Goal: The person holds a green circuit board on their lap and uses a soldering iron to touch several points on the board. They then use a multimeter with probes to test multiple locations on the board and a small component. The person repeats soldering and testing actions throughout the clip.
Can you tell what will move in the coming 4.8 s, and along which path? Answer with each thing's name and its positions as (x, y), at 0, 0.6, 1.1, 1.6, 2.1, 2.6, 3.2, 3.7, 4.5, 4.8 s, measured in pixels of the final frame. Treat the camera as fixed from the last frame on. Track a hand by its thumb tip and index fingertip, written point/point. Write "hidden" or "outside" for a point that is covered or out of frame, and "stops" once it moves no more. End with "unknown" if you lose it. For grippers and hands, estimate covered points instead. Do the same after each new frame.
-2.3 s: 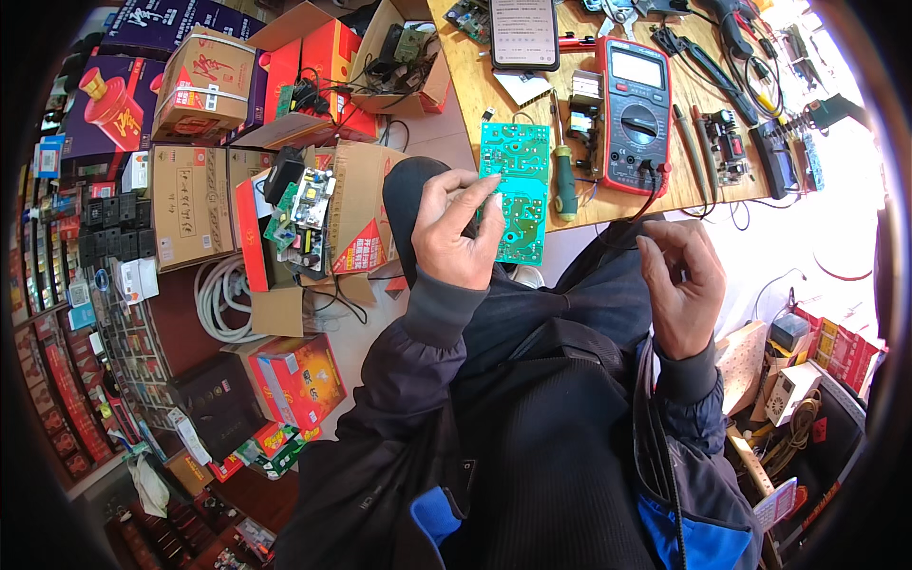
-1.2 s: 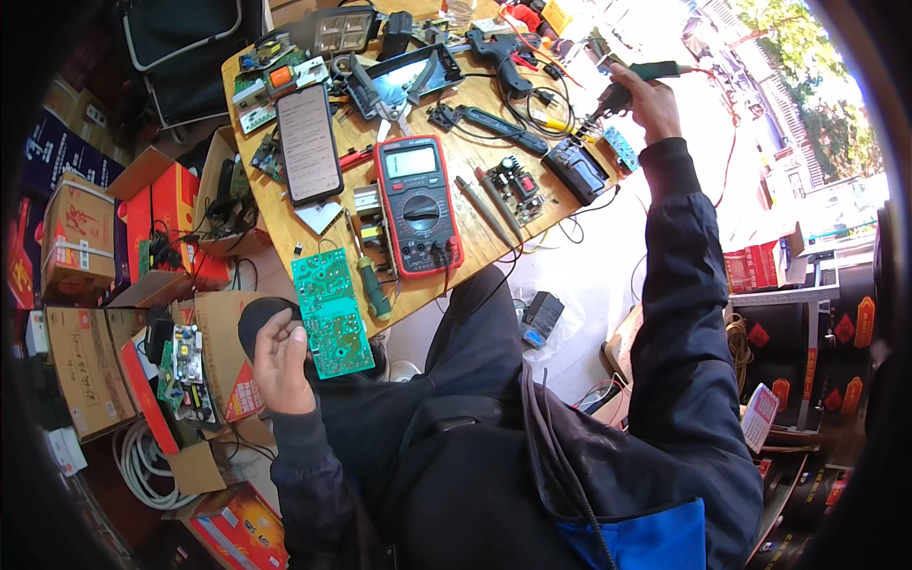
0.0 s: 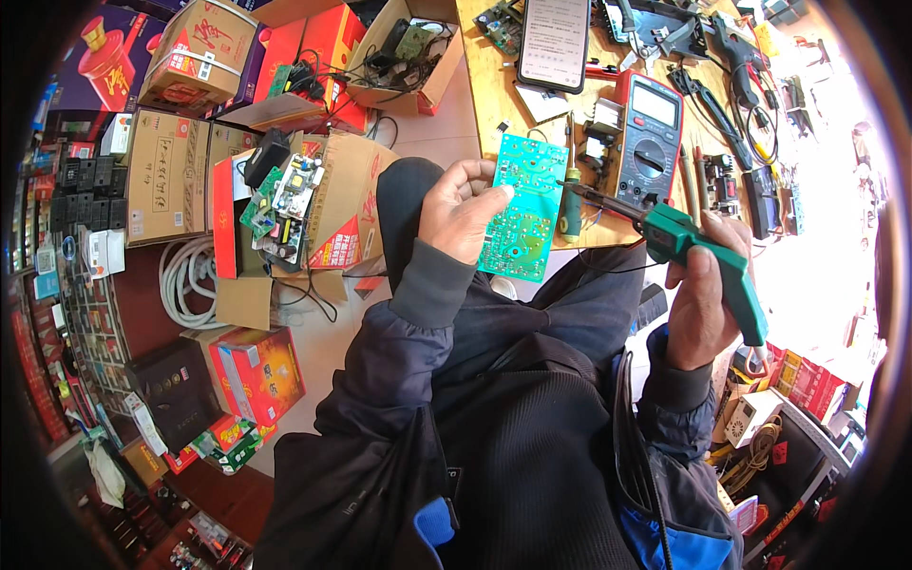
green soldering gun: (675, 237) (633, 228) (621, 224) (618, 229) (616, 240) (617, 245) (632, 249) (643, 260) (660, 289) (662, 299)
right hand: (697, 252)/(704, 213) (641, 248)/(660, 210) (628, 247)/(648, 206) (623, 255)/(643, 219) (616, 271)/(637, 240) (611, 275)/(635, 244) (626, 283)/(650, 250) (637, 300)/(662, 264) (644, 319)/(672, 286) (645, 326)/(674, 294)

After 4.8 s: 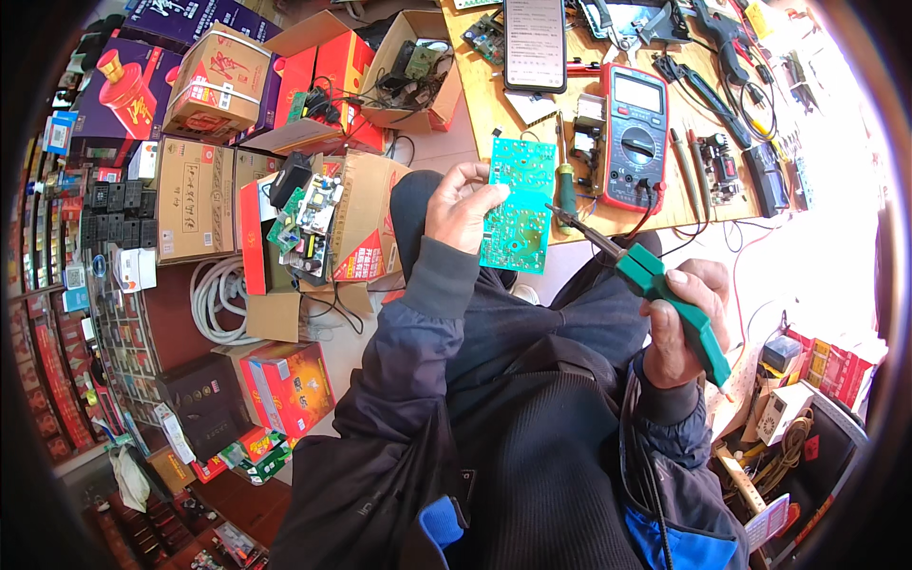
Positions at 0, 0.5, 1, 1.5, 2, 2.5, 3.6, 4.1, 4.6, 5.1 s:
green soldering gun: (644, 271) (637, 270) (609, 253) (593, 249) (590, 249) (595, 245) (602, 239) (612, 233) (609, 234) (623, 236)
right hand: (643, 308)/(669, 272) (637, 303)/(661, 268) (608, 284)/(631, 250) (592, 279)/(612, 246) (591, 278)/(609, 247) (596, 274)/(615, 241) (611, 260)/(628, 228) (629, 246)/(635, 217) (621, 252)/(633, 220) (634, 260)/(650, 225)

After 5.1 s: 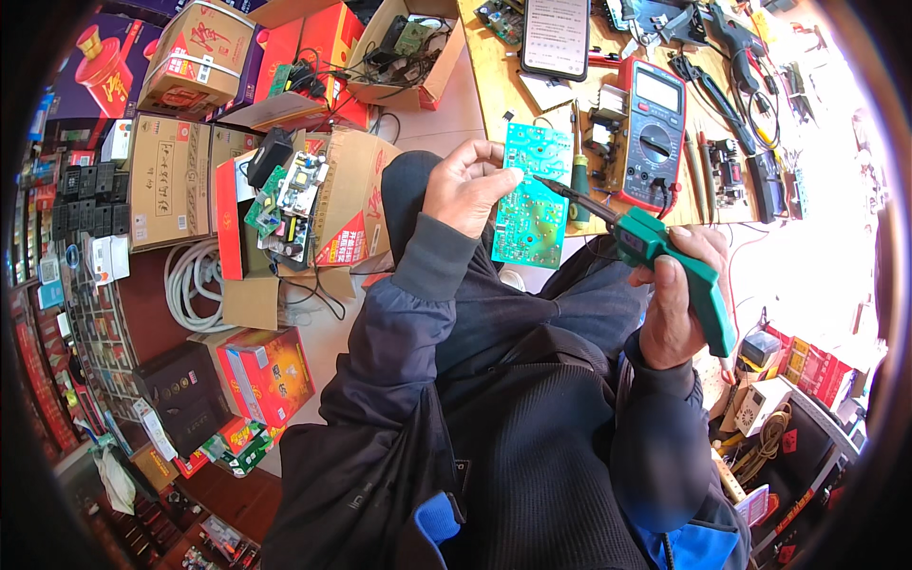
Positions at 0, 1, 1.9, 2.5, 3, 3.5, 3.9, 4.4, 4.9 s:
green soldering gun: (644, 238) (629, 242) (654, 250) (749, 258) (857, 292) (873, 204) (834, 150) stops
left hand: (513, 174)/(511, 158) (514, 175)/(509, 158) (507, 171)/(509, 159) (503, 170)/(502, 160) (409, 180)/(417, 169) (395, 191)/(400, 181) (393, 192)/(398, 181) (421, 192)/(430, 183) (502, 182)/(499, 182)
right hand: (654, 263)/(671, 228) (634, 273)/(654, 241) (669, 283)/(685, 244) (781, 288)/(770, 243) (848, 308)/(851, 284) unknown

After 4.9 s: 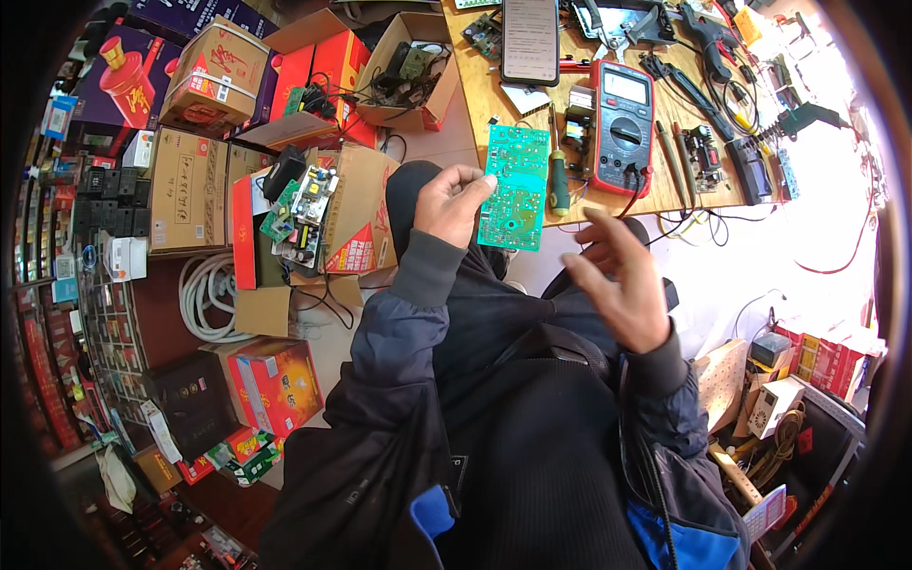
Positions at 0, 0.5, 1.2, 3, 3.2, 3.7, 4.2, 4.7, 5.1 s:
green circuit board: (514, 187) (519, 211) (524, 222) (510, 210) (517, 194) stops
grey probe with black tip and lead: (671, 162) (671, 162) (671, 162) (671, 162) (671, 162) (671, 162) (671, 162) (664, 260) (501, 269)
grey probe with red tip and lead: (685, 162) (685, 162) (685, 162) (685, 162) (685, 162) (685, 162) (682, 163) (668, 268) (649, 247)
left hand: (491, 181)/(489, 183) (503, 211)/(493, 207) (500, 235)/(488, 228) (480, 205)/(478, 218) (485, 190)/(480, 201) (481, 181)/(478, 190) (458, 185)/(458, 186) (603, 283)/(609, 263) (499, 245)/(494, 206)
right hand: (570, 258)/(586, 215) (505, 284)/(537, 218) (504, 299)/(558, 215) (504, 284)/(554, 209) (502, 269)/(555, 199) (607, 241)/(640, 203) (667, 193)/(681, 185) (653, 302)/(682, 280) (657, 316)/(642, 270)

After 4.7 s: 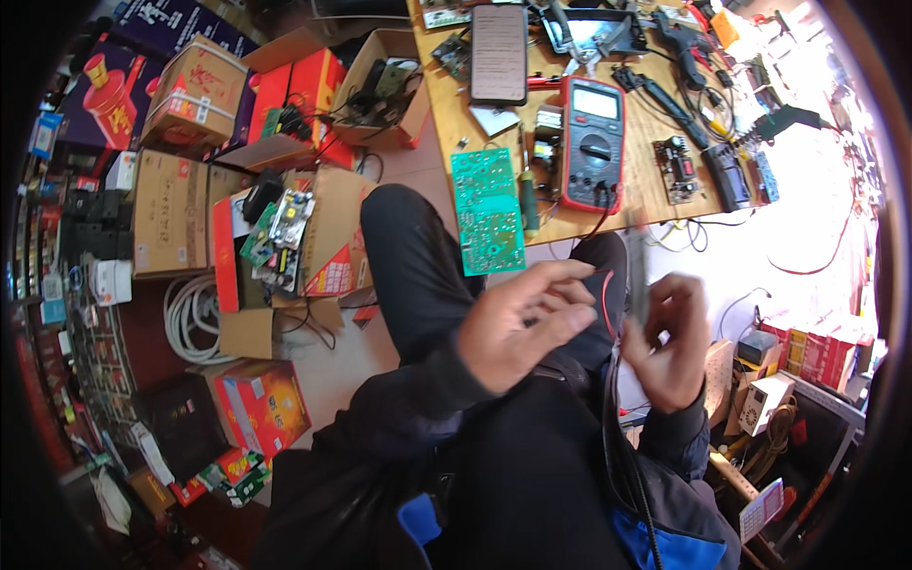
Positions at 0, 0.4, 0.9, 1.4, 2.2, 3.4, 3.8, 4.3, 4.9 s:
grey probe with black tip and lead: (636, 278) (470, 296) (385, 254) (418, 247) (419, 247) (419, 248) (418, 243) (415, 238) (420, 236)
grey probe with red tip and lead: (640, 285) (616, 271) (641, 252) (574, 238) (558, 234) (539, 229) (537, 229) (548, 237) (549, 239)
left hand: (572, 305)/(578, 284) (467, 272)/(463, 230) (399, 266)/(410, 217) (441, 243)/(447, 217) stops
right hand: (626, 318)/(655, 296) (627, 336)/(612, 290) (677, 277)/(659, 234) (572, 231)/(573, 222) (552, 229)/(555, 225) (528, 224)/(531, 221) (528, 227)/(531, 222) (542, 236)/(545, 233) (541, 238)/(544, 235)

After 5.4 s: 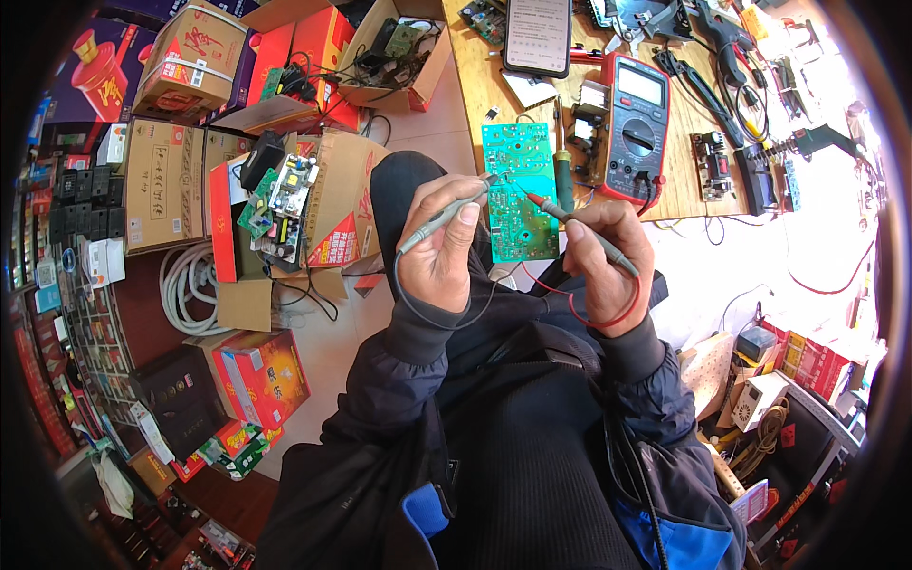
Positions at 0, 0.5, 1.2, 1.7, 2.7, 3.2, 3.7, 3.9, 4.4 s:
grey probe with black tip and lead: (445, 217) hidden hidden (413, 231) (396, 244) (400, 235) (416, 225) (418, 218) (413, 210)
grey probe with red tip and lead: (584, 232) (577, 229) (577, 231) (600, 246) (594, 250) (592, 244) (601, 244) (602, 244) (591, 247)
right hand: (571, 226)/(576, 224) (566, 227)/(566, 224) (565, 224)/(567, 220) (595, 244)/(599, 239) (583, 251)/(586, 227) (578, 247)/(586, 221) (591, 238)/(592, 227) (594, 239)/(592, 227) (574, 257)/(576, 227)

